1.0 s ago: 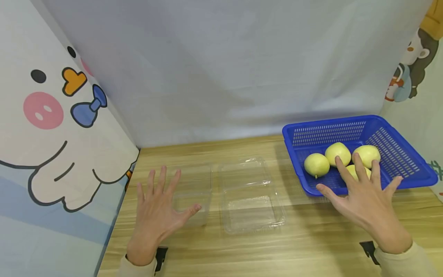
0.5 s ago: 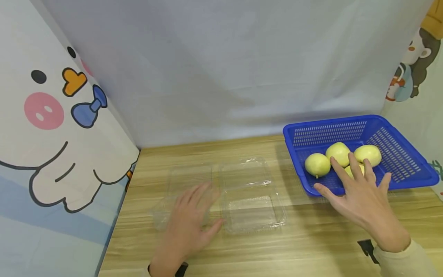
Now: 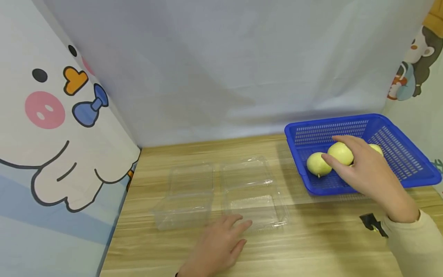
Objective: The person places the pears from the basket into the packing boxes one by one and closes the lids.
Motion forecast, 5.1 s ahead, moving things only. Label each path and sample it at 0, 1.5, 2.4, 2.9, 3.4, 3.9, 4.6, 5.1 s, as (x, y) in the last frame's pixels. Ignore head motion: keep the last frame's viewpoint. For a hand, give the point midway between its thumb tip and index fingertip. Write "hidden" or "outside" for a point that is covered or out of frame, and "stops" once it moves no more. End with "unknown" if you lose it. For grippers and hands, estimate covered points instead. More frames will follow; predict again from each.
yellow-green pear: (318, 164) (318, 166) (322, 154) (305, 137) (269, 193) (264, 208) stops
right hand: (318, 148) (303, 161) (302, 153) (285, 139) (254, 191) (251, 206) (249, 203) (244, 181)

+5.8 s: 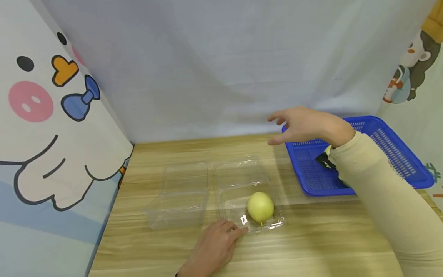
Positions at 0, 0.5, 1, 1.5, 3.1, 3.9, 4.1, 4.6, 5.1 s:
yellow-green pear: (336, 155) (336, 155) (336, 155) (336, 156) (357, 115) (269, 144) (250, 171) (234, 199) (238, 215)
right hand: (261, 133) (289, 123) (314, 136) (318, 150) (333, 112) (250, 149) (234, 175) (219, 198) (220, 208)

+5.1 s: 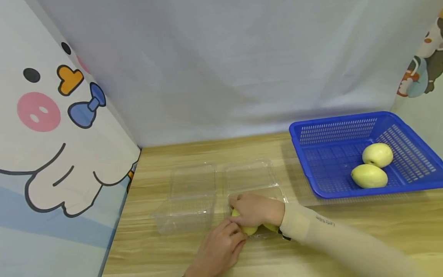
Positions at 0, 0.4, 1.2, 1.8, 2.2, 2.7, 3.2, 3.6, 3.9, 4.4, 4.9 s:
clear plastic clamshell box: (255, 199) (255, 199) (255, 199) (255, 199) (257, 202) (256, 197) (259, 211) stops
left hand: (242, 234) (242, 235) (242, 235) (242, 236) (242, 235) (242, 234) (242, 236) (241, 240) (239, 228) (237, 235) (233, 237)
right hand: (228, 211) (229, 212) (232, 159) (239, 157) (242, 151) (244, 147) (252, 182) (260, 206) (262, 218) (270, 227) (281, 226)

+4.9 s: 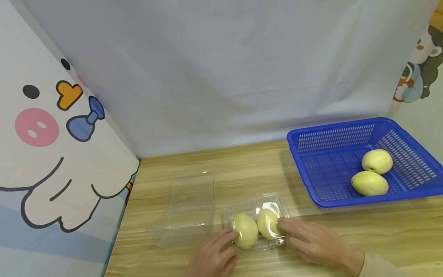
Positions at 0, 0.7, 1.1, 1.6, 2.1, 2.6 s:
left hand: (233, 248) (230, 242) (232, 245) (233, 235) (222, 222) (202, 215)
right hand: (282, 236) (280, 232) (277, 233) (271, 218) (285, 194) (305, 167)

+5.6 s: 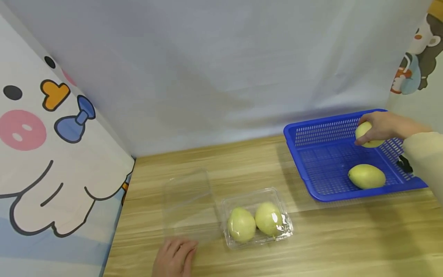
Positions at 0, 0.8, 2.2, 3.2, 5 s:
yellow-green pear: (370, 135) (276, 149) (200, 230) (172, 246) (172, 246)
right hand: (348, 133) (259, 153) (193, 228) (224, 159) unknown

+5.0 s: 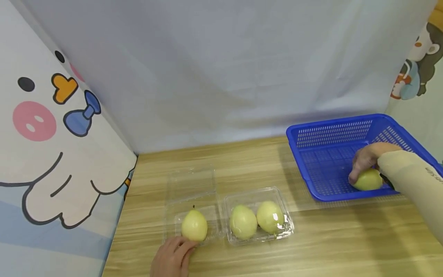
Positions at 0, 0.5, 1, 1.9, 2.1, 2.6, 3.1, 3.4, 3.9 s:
yellow-green pear: hidden hidden hidden (279, 141) (248, 157) (207, 211) (204, 223) (204, 222) (204, 217)

